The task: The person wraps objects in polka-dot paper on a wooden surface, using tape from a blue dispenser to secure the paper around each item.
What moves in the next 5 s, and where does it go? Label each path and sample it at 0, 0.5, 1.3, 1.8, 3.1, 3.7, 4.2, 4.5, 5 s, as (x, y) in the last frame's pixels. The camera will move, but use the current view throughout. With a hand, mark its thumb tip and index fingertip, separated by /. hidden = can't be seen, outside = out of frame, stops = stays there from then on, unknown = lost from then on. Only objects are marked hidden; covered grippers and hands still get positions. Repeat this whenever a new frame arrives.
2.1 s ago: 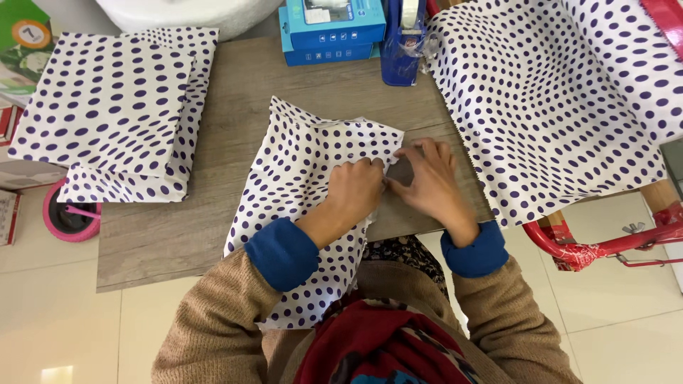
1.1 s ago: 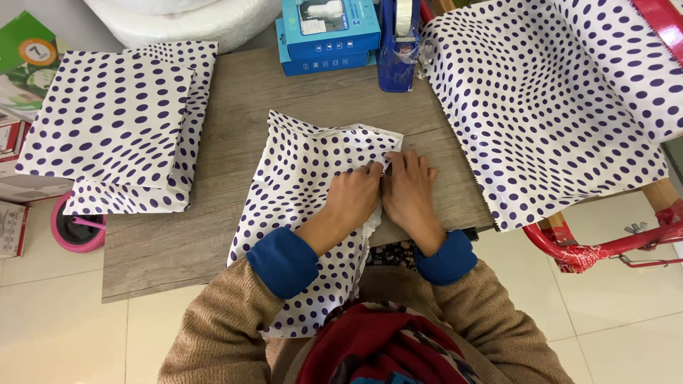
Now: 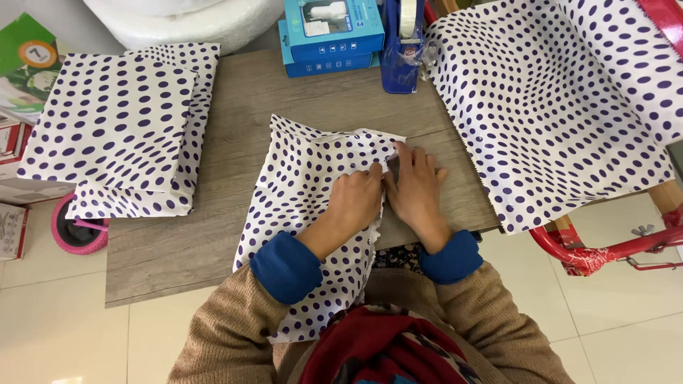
polka-dot wrapping paper sheet: (313, 213) (313, 215) (341, 189) (321, 150) (300, 215) (304, 211) (304, 196) (312, 196) (321, 205)
left hand: (373, 183)/(372, 184) (372, 182)/(371, 181) (298, 106)/(301, 100) unknown
right hand: (388, 173)/(397, 146) (387, 179)/(401, 139) (423, 144)/(498, 98) (451, 157)/(468, 140) (437, 224)/(429, 199) (400, 190)/(414, 192) (401, 181)/(408, 171) (406, 191)/(426, 175) (420, 179)/(419, 167)

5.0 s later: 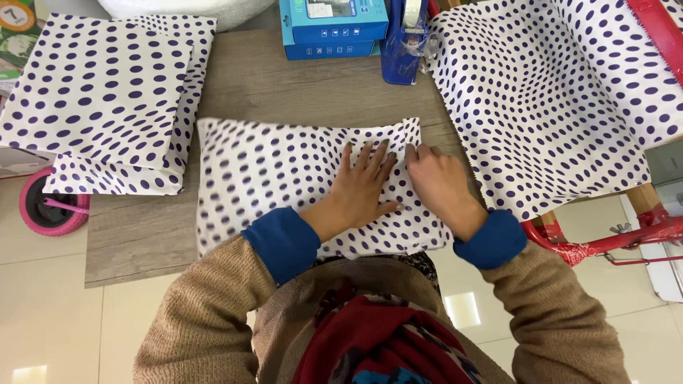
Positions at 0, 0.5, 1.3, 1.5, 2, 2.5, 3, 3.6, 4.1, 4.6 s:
polka-dot wrapping paper sheet: (315, 187) (319, 192) (318, 195) (319, 196) (319, 196) (324, 199) stops
left hand: (403, 206)/(392, 158) (406, 203)/(396, 156) (399, 201)/(398, 170) (399, 200)/(395, 161) (399, 201)/(396, 161) (402, 206)/(398, 161) (403, 206)/(397, 161) (403, 205)/(395, 164) (402, 207)/(398, 182) (410, 236)/(410, 216)
right hand: (415, 167)/(414, 155) (413, 160)/(417, 165) (408, 150)/(410, 148) (407, 154)/(410, 153) (412, 147)/(412, 147) (415, 162)/(408, 138) (424, 148)/(415, 128) (450, 141)/(445, 130) (457, 138)/(457, 140) (464, 145)/(462, 146)

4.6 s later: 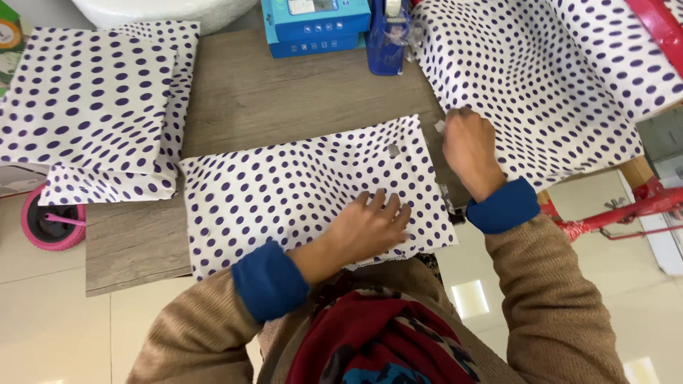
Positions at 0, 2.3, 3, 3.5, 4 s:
polka-dot wrapping paper sheet: (315, 197) (351, 125) (432, 141) (421, 143) (403, 141)
right hand: (454, 131)/(452, 133) (380, 252)/(366, 243) (382, 251)/(370, 233) (368, 255)/(364, 209) (340, 209)/(333, 202)

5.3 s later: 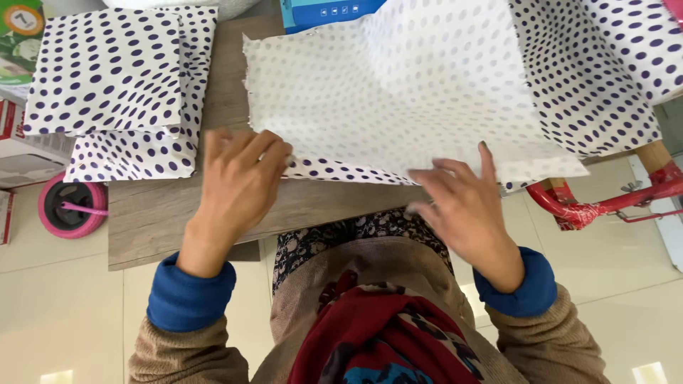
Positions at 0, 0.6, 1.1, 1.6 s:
polka-dot wrapping paper sheet: (400, 101) (393, 102) (367, 113) hidden
left hand: (287, 156)/(284, 158) (364, 169)/(365, 164) (367, 198)/(353, 200) (308, 137)/(192, 102)
right hand: (405, 211)/(408, 173) (424, 174)/(426, 172) (483, 163)/(469, 159) unknown

